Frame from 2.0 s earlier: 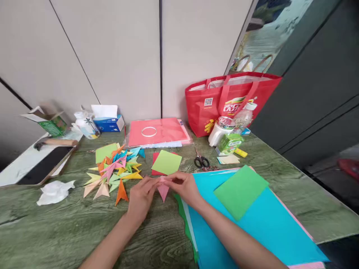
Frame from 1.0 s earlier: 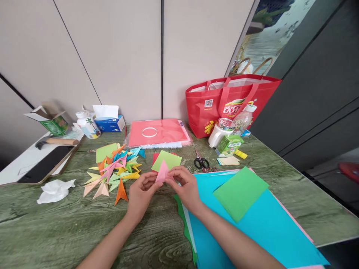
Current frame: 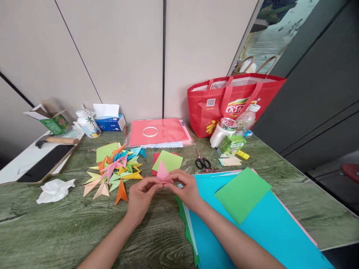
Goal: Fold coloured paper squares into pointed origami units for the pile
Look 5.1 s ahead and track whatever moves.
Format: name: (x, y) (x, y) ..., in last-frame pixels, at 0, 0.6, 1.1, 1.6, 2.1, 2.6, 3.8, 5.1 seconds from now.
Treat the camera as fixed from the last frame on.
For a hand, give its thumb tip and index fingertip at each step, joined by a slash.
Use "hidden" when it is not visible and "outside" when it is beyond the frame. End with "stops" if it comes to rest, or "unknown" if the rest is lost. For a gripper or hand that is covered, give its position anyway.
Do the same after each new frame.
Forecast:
pink origami paper piece: (163, 173) (162, 173) (160, 177) (157, 178) (161, 180) (164, 178) (159, 181) (158, 188)

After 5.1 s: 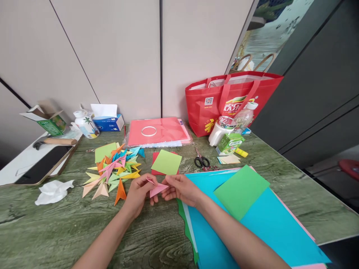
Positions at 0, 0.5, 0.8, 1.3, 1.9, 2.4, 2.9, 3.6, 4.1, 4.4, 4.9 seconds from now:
pink origami paper piece: (157, 188) (159, 183) (154, 181) (153, 181) (155, 182) (160, 180) (164, 179) stops
left hand: (158, 183)/(157, 185) (162, 183)/(163, 176) (162, 181)/(161, 188) (161, 180)/(158, 187) (163, 182)/(164, 185) (162, 179)/(162, 176) (164, 183)/(164, 181) (162, 179)/(161, 189) (162, 180)/(163, 191) stops
right hand: (167, 177)/(162, 187) (163, 181)/(166, 188) (161, 183)/(163, 188) (161, 187)/(164, 191) (162, 185)/(164, 182) (163, 181)/(165, 180) (165, 176)/(165, 181) (164, 181)/(165, 181) stops

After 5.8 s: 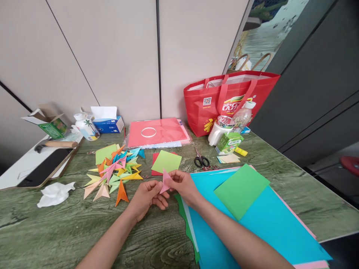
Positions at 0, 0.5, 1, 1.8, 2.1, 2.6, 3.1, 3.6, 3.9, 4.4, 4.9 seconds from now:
left hand: (165, 184)/(166, 192) (166, 183)/(163, 192) (170, 190)/(169, 193) (161, 179)/(163, 183) (162, 181)/(161, 181) (164, 183)/(162, 181) (155, 182)/(157, 180) (161, 185)/(164, 178) (162, 184)/(165, 180) (161, 184)/(165, 181) (162, 184)/(162, 182)
right hand: (165, 181)/(167, 181) (162, 188)/(161, 178) (165, 183)/(165, 180) (165, 183)/(162, 178) (165, 182)/(164, 179) (165, 182)/(165, 179) (162, 189)/(163, 175) (164, 182)/(164, 172) (164, 182)/(163, 172) (164, 182)/(161, 175) (165, 182)/(162, 180)

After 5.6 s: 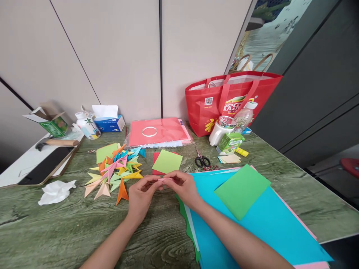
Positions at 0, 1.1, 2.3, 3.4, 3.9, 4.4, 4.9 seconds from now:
pink origami paper piece: (163, 180) (169, 181) (164, 180) (163, 179) (165, 177) (124, 161) (130, 178)
left hand: (162, 182)/(160, 179) (163, 182)/(164, 181) (162, 181)/(165, 180) (164, 180)/(166, 182) (166, 182)/(167, 187) (145, 167)/(142, 156) (168, 185)/(169, 186)
right hand: (164, 181)/(164, 180) (165, 182)/(166, 181) (164, 183)/(167, 182) (168, 176)/(172, 180) (172, 169)/(172, 174) (173, 179)/(170, 170) (177, 170)/(172, 170)

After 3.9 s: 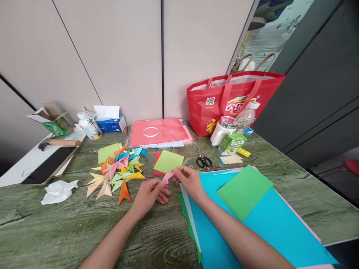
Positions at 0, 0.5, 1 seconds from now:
pink origami paper piece: (167, 177) (126, 161) (132, 177)
left hand: (168, 182)/(168, 187) (147, 167)/(144, 156) (170, 185)/(170, 186)
right hand: (174, 170)/(173, 174) (174, 179)/(171, 170) (179, 170)/(174, 170)

